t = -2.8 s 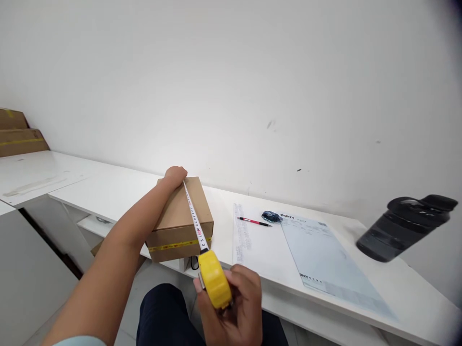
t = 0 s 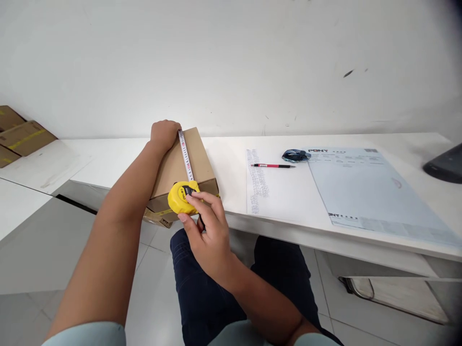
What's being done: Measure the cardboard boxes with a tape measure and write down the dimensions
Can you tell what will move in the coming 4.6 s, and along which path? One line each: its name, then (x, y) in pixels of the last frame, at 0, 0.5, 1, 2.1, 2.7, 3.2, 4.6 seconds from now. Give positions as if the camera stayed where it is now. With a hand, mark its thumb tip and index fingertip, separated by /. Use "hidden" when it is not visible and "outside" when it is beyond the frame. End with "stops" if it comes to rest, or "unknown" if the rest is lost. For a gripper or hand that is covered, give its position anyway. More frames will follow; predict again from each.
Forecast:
cardboard box with yellow tape: (182, 175) (182, 175) (182, 175) (182, 175) (182, 175) (182, 175) (207, 169)
yellow tape measure: (183, 197) (190, 191) (190, 191) (183, 197) (236, 186) (266, 215) (256, 195)
left hand: (176, 131)/(180, 133) (177, 132)/(180, 130) (185, 130)/(181, 130) (184, 130)/(180, 130) (203, 132)/(189, 136) (234, 177)/(235, 167) (213, 224)/(210, 214)
right hand: (186, 214)/(184, 196) (188, 210)/(189, 191) (188, 209)/(189, 191) (179, 211)/(171, 204) (224, 205)/(245, 192) (269, 237)/(286, 218) (246, 211)/(254, 163)

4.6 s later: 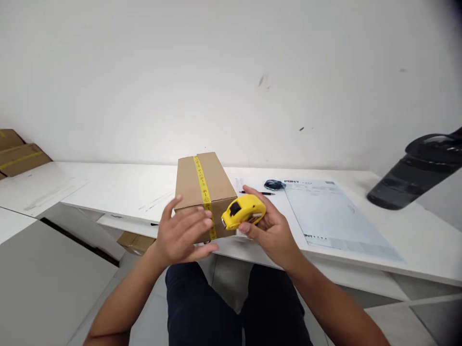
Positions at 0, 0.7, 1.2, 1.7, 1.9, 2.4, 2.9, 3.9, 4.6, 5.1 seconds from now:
cardboard box with yellow tape: (205, 192) (205, 193) (205, 193) (205, 193) (205, 193) (205, 196) (206, 189) (203, 173) stops
yellow tape measure: (243, 211) (235, 227) (253, 173) (242, 168) (237, 172) (240, 173) (242, 170) (235, 158) stops
red and black pen: (264, 193) (264, 193) (264, 193) (264, 193) (264, 193) (264, 193) (267, 196) (273, 203) stops
left hand: (210, 239)/(209, 226) (210, 249)/(217, 235) (167, 199)/(173, 189) (189, 206)/(184, 186) (189, 206)/(183, 186) (189, 206)/(183, 187) (193, 202)/(184, 183) (190, 182)/(183, 168) (186, 186)/(183, 168) (186, 185)/(185, 168)
right hand: (236, 223)/(241, 188) (228, 244)/(230, 214) (248, 179)/(253, 159) (242, 168)/(239, 166) (241, 160)/(238, 177) (257, 192)/(260, 189) unknown

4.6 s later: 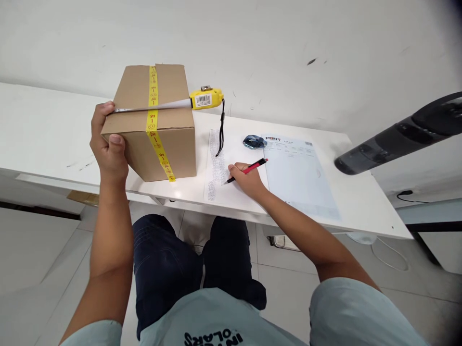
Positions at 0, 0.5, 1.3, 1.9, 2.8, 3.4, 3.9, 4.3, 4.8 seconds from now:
cardboard box with yellow tape: (152, 121) (153, 121) (155, 121) (147, 120) (155, 130) (146, 135) (125, 134) (138, 134) (138, 134)
yellow tape measure: (206, 98) (207, 99) (207, 97) (195, 90) (204, 103) (181, 80) (167, 136) (178, 293) (191, 274)
red and black pen: (247, 170) (249, 170) (251, 168) (254, 168) (230, 164) stops
left hand: (116, 145)/(113, 109) (116, 143)/(115, 108) (115, 143)/(114, 109) (103, 143)/(104, 111) (116, 142)/(113, 112) (98, 148)/(90, 118) (94, 172)/(59, 148) (149, 228)/(140, 218) (174, 229)/(180, 226)
right hand: (230, 166)/(236, 180) (230, 166)/(238, 178) (231, 166)/(244, 176) (239, 156)/(240, 171) (232, 119)/(228, 118) (171, 84)/(186, 61) (133, 55)/(139, 74) (188, 248)/(185, 233) (179, 281)/(185, 266)

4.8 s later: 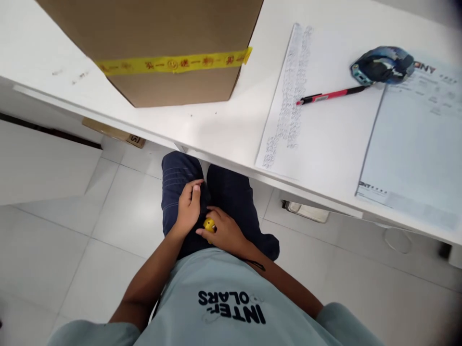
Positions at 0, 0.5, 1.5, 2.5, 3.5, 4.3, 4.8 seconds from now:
yellow tape measure: (210, 226) (224, 219) (221, 228) (221, 241) hidden hidden hidden
left hand: (197, 184)/(203, 180) (197, 183)/(204, 184) (211, 247)/(200, 220) (160, 241)/(173, 240) outside outside unknown
right hand: (198, 231)/(203, 217) (214, 214)/(222, 212) (226, 231)/(217, 208) (207, 254)/(227, 207) unknown

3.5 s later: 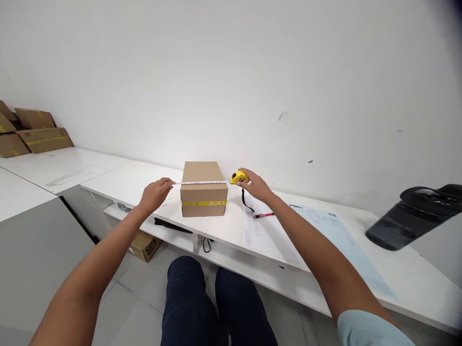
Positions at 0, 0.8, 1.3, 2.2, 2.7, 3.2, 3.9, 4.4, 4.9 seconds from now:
cardboard box with yellow tape: (204, 188) (204, 188) (204, 188) (204, 188) (207, 186) (220, 197) (222, 203) stops
yellow tape measure: (240, 178) (234, 177) (241, 187) (267, 260) (268, 258) (263, 236) (271, 246) (271, 248) (290, 221)
left hand: (170, 187)/(174, 183) (174, 190)/(184, 184) (178, 194)/(187, 193) (221, 211)/(223, 189) (202, 191)/(203, 180) (235, 207)/(224, 200) (250, 250)/(256, 245) (240, 243)/(252, 244) (172, 180)/(172, 179)
right hand: (238, 182)/(237, 171) (234, 182)/(233, 174) (239, 195)/(239, 185) (264, 270)/(265, 257) (266, 266)/(267, 256) (259, 242)/(262, 229) (265, 251)/(260, 231) (266, 255)/(262, 233) (287, 225)/(288, 208)

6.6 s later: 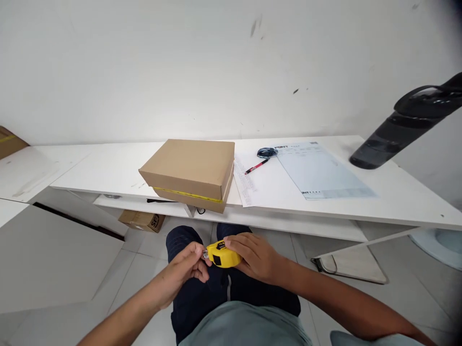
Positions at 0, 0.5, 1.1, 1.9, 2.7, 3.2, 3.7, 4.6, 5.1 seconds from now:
cardboard box with yellow tape: (191, 173) (191, 173) (191, 172) (197, 173) (205, 174) (200, 172) stops
yellow tape measure: (224, 255) (242, 242) (255, 226) (292, 194) (271, 172) (215, 220) (249, 154) (237, 138) (248, 155)
left hand: (201, 245)/(205, 260) (211, 239)/(215, 209) (186, 190)/(198, 160) (179, 196)/(183, 194) (191, 211)/(192, 198) unknown
right hand: (229, 260)/(220, 245) (245, 247)/(244, 231) (255, 233)/(258, 217) (280, 203)/(302, 189) (259, 183)/(281, 167) (220, 241)/(203, 197) (251, 168)/(252, 134) (240, 143)/(236, 123) (244, 179)/(245, 142)

